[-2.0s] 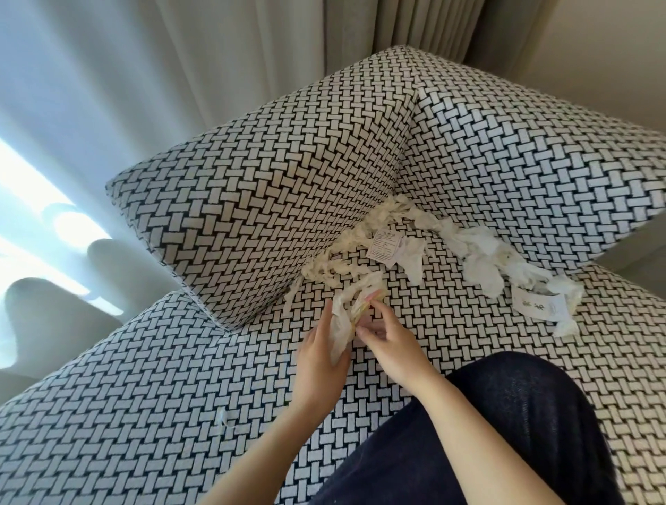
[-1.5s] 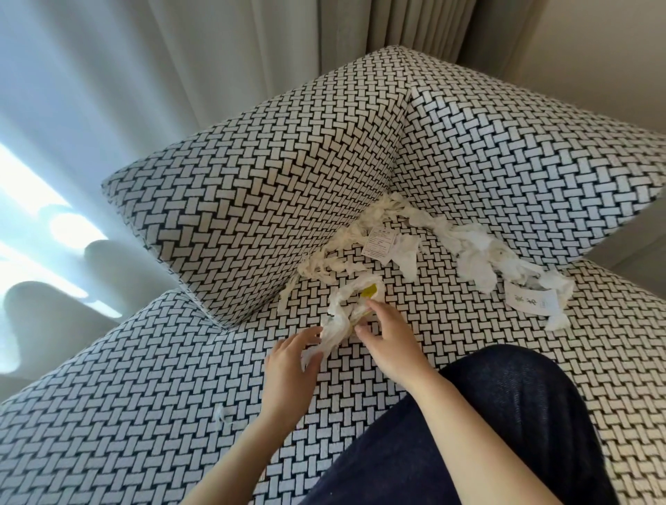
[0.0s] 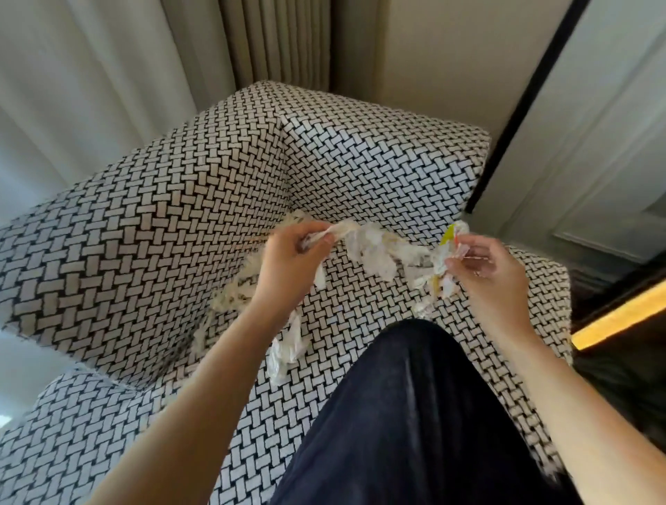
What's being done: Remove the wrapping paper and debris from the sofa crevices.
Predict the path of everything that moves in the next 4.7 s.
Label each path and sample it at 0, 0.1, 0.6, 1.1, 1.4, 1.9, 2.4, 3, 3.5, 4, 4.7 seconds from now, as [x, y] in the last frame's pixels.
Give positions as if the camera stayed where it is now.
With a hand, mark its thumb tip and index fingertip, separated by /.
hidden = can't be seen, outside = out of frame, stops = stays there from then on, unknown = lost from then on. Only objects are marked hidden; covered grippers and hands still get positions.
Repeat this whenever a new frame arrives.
crumpled white and yellow wrapper: [445, 257] [495, 270] [641, 425] outside [632, 466] hidden hidden hidden hidden hidden hidden
small white tissue scrap: [331, 232] [391, 230] [606, 344] [665, 441] [665, 441] hidden hidden hidden hidden hidden hidden
torn white tissue strip: hidden hidden [277, 315] [277, 315] [277, 315] [277, 315] [277, 315] [277, 315] [271, 315] [272, 313] [377, 261]
crumpled white tissue piece: [288, 349] [288, 349] [288, 349] [288, 349] [288, 349] [288, 349] [288, 349] [288, 349] [287, 359] [297, 356] [451, 298]
left hand: [334, 234]/[340, 227] [387, 232]/[395, 229] [589, 339]/[593, 334] outside/[656, 381] [644, 382]/[634, 373] [566, 297]/[569, 296] [317, 248]/[325, 245] [246, 328]/[251, 320] [263, 331]/[269, 316] [267, 328]/[265, 318] [363, 269]/[366, 261]
right hand: [447, 262]/[453, 241] [497, 273]/[506, 253] outside outside outside [612, 312]/[589, 308] [341, 253]/[333, 252] [286, 343]/[281, 317] [283, 381]/[273, 354] [300, 350]/[290, 350] [438, 300]/[428, 297]

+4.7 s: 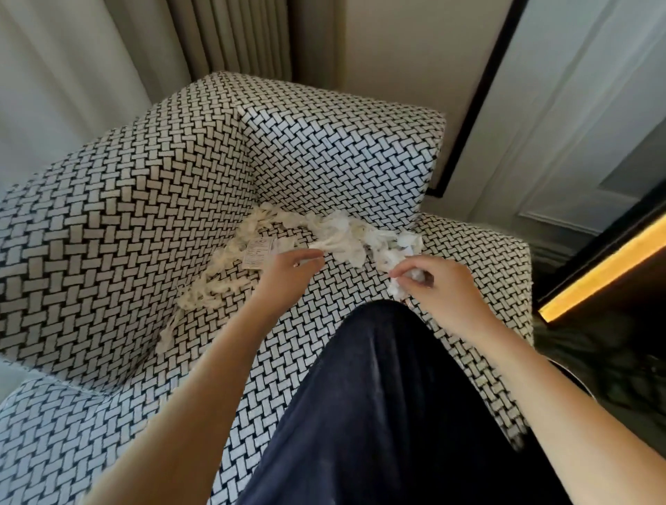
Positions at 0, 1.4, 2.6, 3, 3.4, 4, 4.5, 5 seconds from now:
torn white tissue strip: [335, 246] [589, 401] hidden hidden hidden hidden hidden hidden
crumpled white tissue piece: [410, 277] [609, 390] hidden hidden hidden hidden hidden hidden
left hand: [323, 254]/[327, 247] [607, 361]/[603, 351] [447, 258]/[460, 254] [275, 265]/[287, 258] [188, 357]/[178, 332] [216, 287]/[209, 282] [225, 296]/[209, 279] [212, 319]/[209, 300]
right hand: [397, 280]/[387, 277] [618, 392]/[622, 386] [493, 283]/[481, 276] [316, 265]/[306, 259] [248, 316]/[235, 318] [257, 332]/[245, 340] [258, 331]/[246, 336] [261, 328]/[248, 333]

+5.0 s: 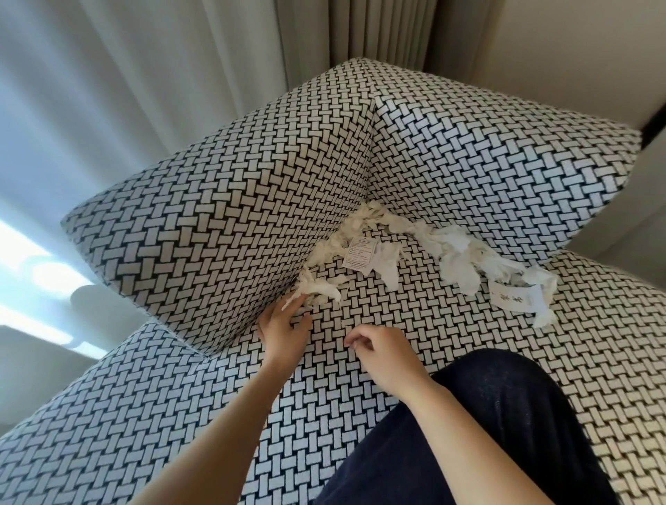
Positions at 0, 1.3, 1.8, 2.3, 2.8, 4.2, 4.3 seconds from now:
twisted white tissue piece: [317, 287] [325, 265] [329, 275] [328, 287] [342, 310] [415, 293] [417, 293]
thin ragged tissue piece: hidden hidden hidden hidden [340, 336] [354, 332] [351, 329]
left hand: [307, 312]/[306, 292] [337, 279]/[312, 257] [335, 285]/[314, 258] [328, 311]/[323, 274] [338, 340]/[339, 312] [359, 349]/[346, 319] [350, 343]/[346, 320]
right hand: [356, 338]/[341, 339] [355, 331]/[341, 329] [358, 332]/[345, 329] [358, 330]/[345, 328] [346, 336]/[354, 288] [414, 293]/[408, 288] [416, 293]/[412, 286]

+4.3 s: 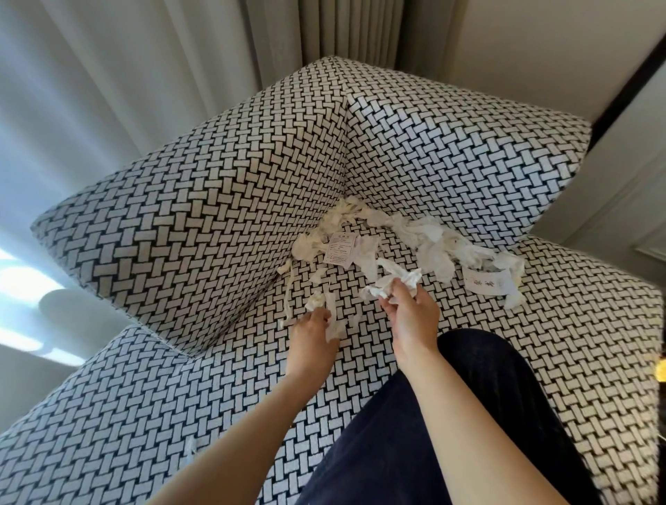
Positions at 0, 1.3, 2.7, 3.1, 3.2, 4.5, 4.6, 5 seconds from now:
twisted white tissue piece: [392, 280] outside hidden hidden hidden hidden hidden hidden
thin ragged tissue piece: [334, 321] outside outside hidden hidden hidden hidden hidden
small tissue wad with thin strip: [314, 301] [314, 301] [314, 301] [314, 301] [314, 301] [311, 294] [307, 291] [289, 282]
left hand: [334, 334]/[328, 312] outside outside [551, 259]/[560, 263] [486, 243]/[493, 245] [314, 300]/[307, 286] [310, 294]/[303, 282] [297, 283]/[286, 278]
right hand: [393, 281]/[389, 275] outside outside [608, 301]/[597, 290] [530, 276]/[519, 268] [349, 329]/[347, 307] [350, 328]/[345, 309] [351, 319]/[343, 315]

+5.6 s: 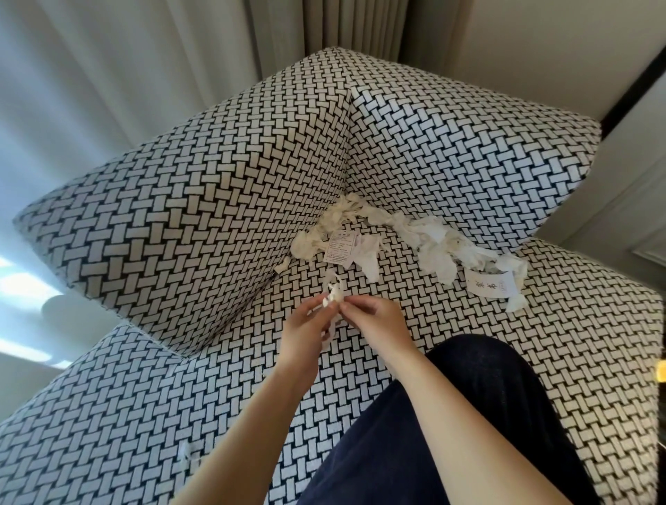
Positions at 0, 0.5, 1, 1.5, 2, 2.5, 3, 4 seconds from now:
small tissue wad with thin strip: [334, 297] [349, 297] [369, 305] [389, 293] [591, 327] outside outside hidden
small white tissue shred: [320, 274] [320, 274] [320, 274] [351, 282] [535, 299] outside hidden hidden
left hand: [336, 303]/[334, 297] [352, 304]/[343, 284] [343, 302]/[333, 279] [358, 288]/[357, 282] [538, 281]/[553, 290] outside outside [519, 272]/[532, 272]
right hand: [338, 302]/[334, 298] [351, 298]/[344, 300] [372, 293]/[367, 296] [394, 281]/[390, 282] [606, 314]/[597, 310] outside outside [574, 277]/[556, 272]

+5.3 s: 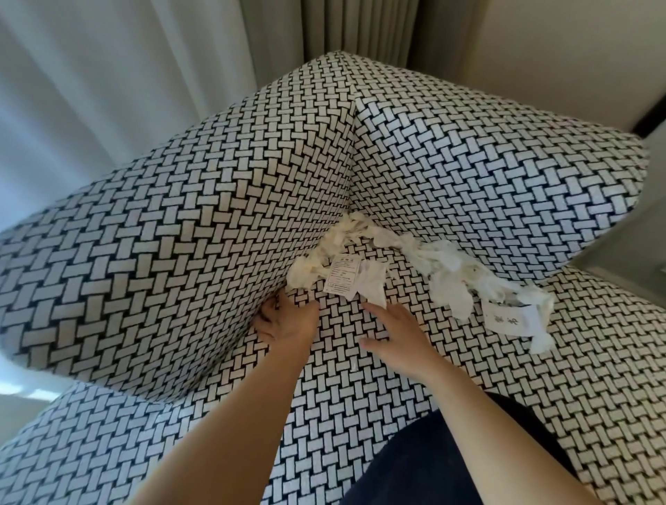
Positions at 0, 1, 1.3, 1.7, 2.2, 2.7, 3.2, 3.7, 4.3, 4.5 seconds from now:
tapered white tissue piece: [373, 281] [379, 295] [384, 305] [386, 308] [422, 313] [602, 373] outside outside outside hidden
broad white tissue sheet: [303, 272] [303, 272] [304, 273] [308, 282] [347, 310] [516, 312] outside outside outside outside
left hand: [311, 304]/[281, 288] [320, 299]/[301, 271] [310, 299]/[296, 281] [308, 310]/[310, 292] [343, 330]/[341, 312] [490, 317]/[479, 286] outside/[641, 414] outside outside outside
right hand: [358, 336]/[362, 297] [390, 295]/[384, 306] [395, 295]/[396, 315] [394, 301]/[396, 317] [422, 314]/[436, 298] [626, 378]/[643, 352] outside outside outside outside

